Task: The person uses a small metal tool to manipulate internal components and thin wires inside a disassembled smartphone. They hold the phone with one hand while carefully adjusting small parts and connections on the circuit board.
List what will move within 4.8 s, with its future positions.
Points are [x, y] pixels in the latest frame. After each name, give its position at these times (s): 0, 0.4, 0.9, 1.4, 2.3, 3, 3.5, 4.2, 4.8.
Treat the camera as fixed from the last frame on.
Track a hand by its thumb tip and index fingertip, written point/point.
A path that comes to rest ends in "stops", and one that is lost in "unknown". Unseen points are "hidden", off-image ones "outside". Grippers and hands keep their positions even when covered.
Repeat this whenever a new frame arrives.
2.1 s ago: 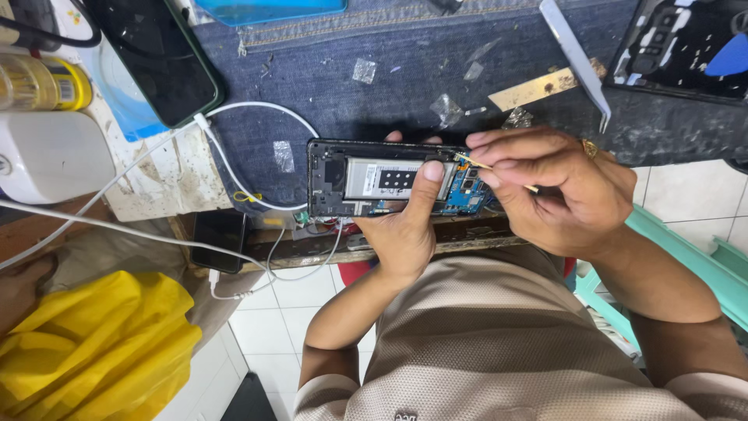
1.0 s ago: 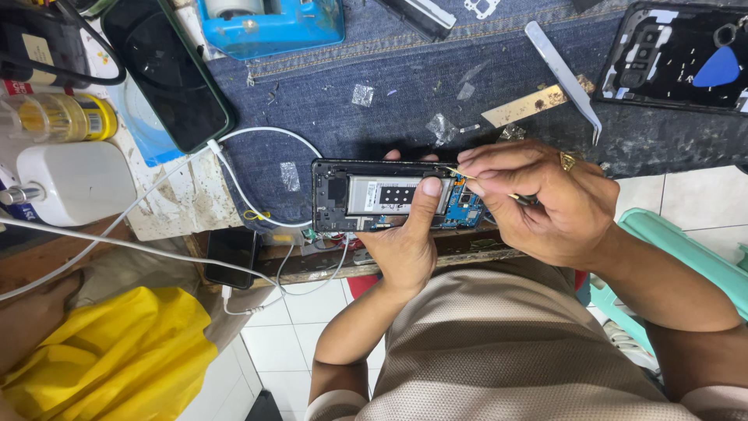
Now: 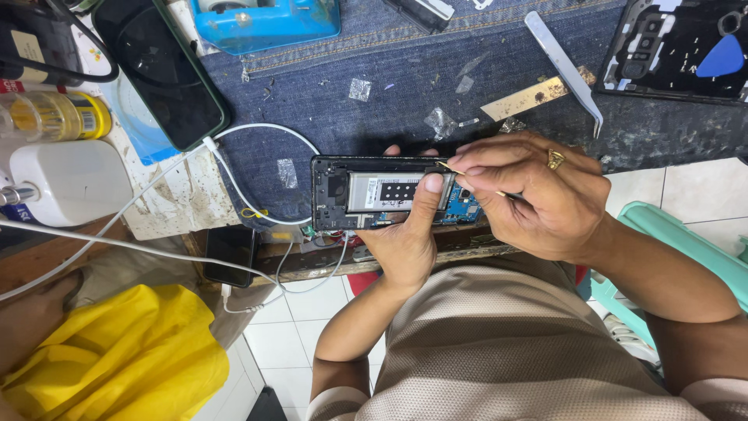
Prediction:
opened smartphone with exposed battery and blue circuit board: [401, 193] [400, 193] [399, 191] [399, 192] [389, 202] [390, 206] [393, 202] stops
thin wooden pick: [476, 181] [477, 178] [483, 179] [483, 177] [548, 151] hidden hidden hidden [530, 151]
left hand: [434, 178]/[396, 151] [432, 177]/[393, 151] [430, 177]/[389, 151] [429, 179]/[390, 151] [404, 196]/[363, 163] [406, 197]/[367, 169] [410, 193]/[371, 166] [413, 188]/[379, 161] [416, 186]/[385, 157]
right hand: [456, 174]/[477, 175] [460, 172]/[482, 170] [463, 173]/[486, 172] [463, 172]/[485, 168] [541, 166]/[553, 142] [482, 138]/[477, 129] [481, 135]/[488, 127] [459, 161]/[460, 150] [441, 171]/[453, 157]

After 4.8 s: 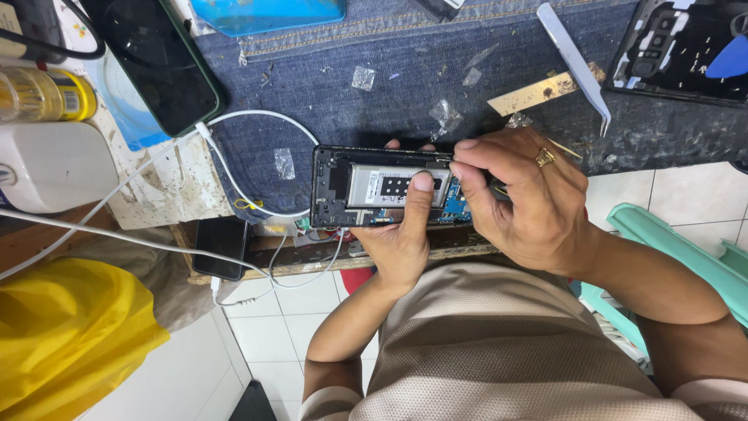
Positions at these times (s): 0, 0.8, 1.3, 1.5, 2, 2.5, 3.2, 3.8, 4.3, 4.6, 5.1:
opened smartphone with exposed battery and blue circuit board: [400, 187] [401, 186] [398, 183] [396, 179] [396, 180] [401, 180] [459, 144] [462, 169] [458, 164] [466, 151] [469, 154]
left hand: [423, 177]/[392, 146] [424, 179]/[389, 148] [422, 176]/[390, 143] [422, 174]/[388, 141] [419, 176]/[379, 144] [412, 178]/[383, 146] [382, 159]/[336, 108] [477, 126]/[474, 117] [439, 131]/[432, 127] [451, 123]/[447, 121] [467, 126]/[466, 110]
right hand: [455, 162]/[472, 147] [451, 165]/[475, 165] [455, 161]/[484, 141] [469, 154]/[508, 120] [480, 158]/[529, 122] [489, 164]/[539, 128] [547, 83]/[613, 32] [497, 120]/[538, 77] [503, 106]/[541, 50] [512, 96]/[536, 49] [505, 99]/[524, 37]

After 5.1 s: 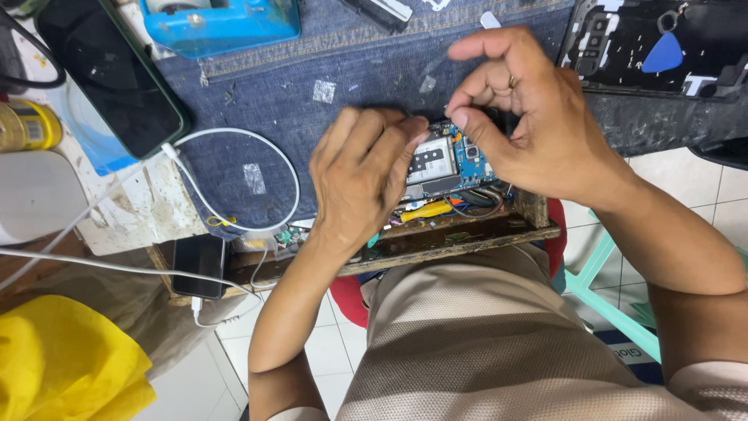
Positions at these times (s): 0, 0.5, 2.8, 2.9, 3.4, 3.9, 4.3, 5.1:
left hand: [423, 135]/[419, 120] [410, 130]/[409, 118] [402, 116]/[401, 111] [402, 117]/[402, 112] [406, 124]/[410, 115] [418, 127]/[417, 117] [421, 133]/[423, 117] [419, 136]/[422, 119]
right hand: [457, 107]/[464, 49] [455, 125]/[456, 55] unknown

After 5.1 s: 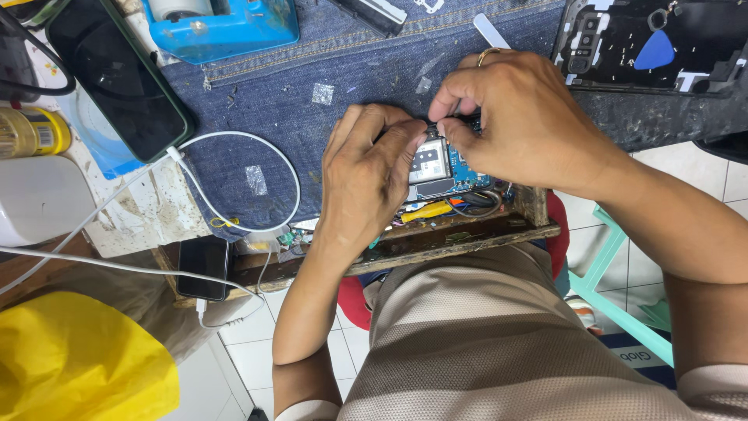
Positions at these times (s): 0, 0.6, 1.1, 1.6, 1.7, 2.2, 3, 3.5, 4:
left hand: [419, 140]/[422, 124] [421, 140]/[417, 129] [419, 140]/[416, 126] [414, 133]/[411, 126] [414, 133]/[411, 126] [417, 133]/[413, 124] [418, 140]/[416, 123] [413, 130]/[407, 119] [414, 135]/[408, 122]
right hand: [447, 129]/[441, 115] [446, 127]/[438, 113] [445, 126]/[437, 114] [450, 125]/[436, 114] [450, 125]/[437, 116] [453, 145]/[450, 123] [451, 157]/[456, 124] [452, 159]/[459, 126] [444, 202]/[445, 114]

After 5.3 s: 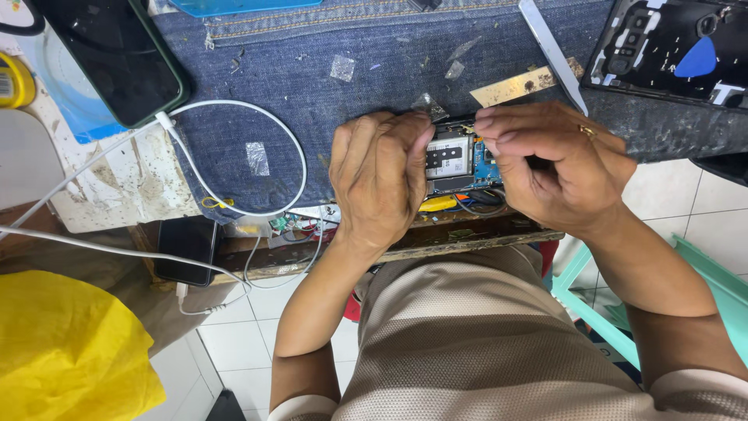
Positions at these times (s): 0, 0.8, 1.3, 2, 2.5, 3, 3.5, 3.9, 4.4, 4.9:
opened smartphone with exposed battery and blue circuit board: [430, 159] [434, 174] [434, 161] [440, 162] stops
thin wooden pick: [473, 127] [470, 143] [472, 129] [480, 127] hidden hidden hidden hidden hidden hidden
left hand: [429, 129]/[419, 125] [430, 136]/[420, 134] [434, 128]/[428, 122] [445, 132]/[443, 118] [444, 135]/[442, 125] [453, 134]/[452, 120] [465, 150]/[451, 127] [460, 148]/[451, 134] stops
right hand: [486, 130]/[507, 137] [486, 137]/[500, 143] [490, 125]/[511, 129] [498, 130]/[519, 124] [517, 130]/[519, 106] [478, 134]/[484, 120] [480, 132]/[487, 123] [485, 130]/[498, 126] [482, 126]/[494, 123] [477, 135]/[477, 121]

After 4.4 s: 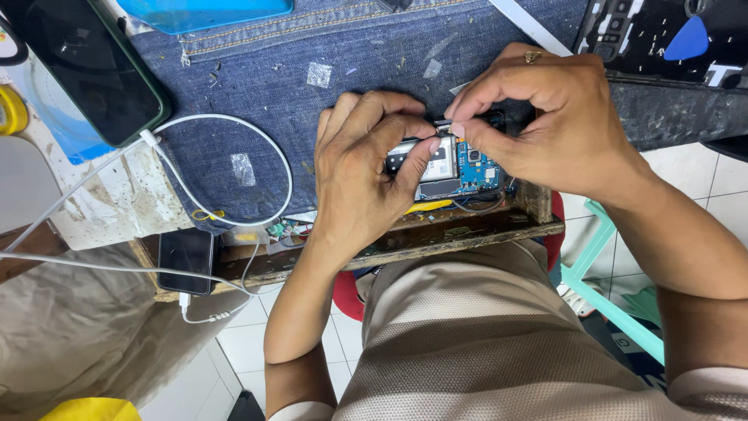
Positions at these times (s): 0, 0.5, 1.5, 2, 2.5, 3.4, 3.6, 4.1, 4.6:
opened smartphone with exposed battery and blue circuit board: [417, 163] [417, 163] [413, 167] [183, 391] [246, 327] [399, 173] [404, 170] [408, 168] [411, 170]
left hand: [436, 146]/[428, 129] [436, 145]/[427, 131] [430, 139]/[418, 127] [193, 368]/[171, 358] [217, 354]/[206, 352] [417, 150]/[405, 126] [417, 153]/[410, 133] [417, 152]/[414, 139] [419, 153]/[416, 139]
right hand: [457, 122]/[467, 118] [453, 131]/[450, 117] [446, 130]/[442, 121] [177, 347]/[156, 347] outside [446, 117]/[448, 110] [456, 121]/[461, 115] [441, 136]/[446, 123] [444, 138]/[451, 126]

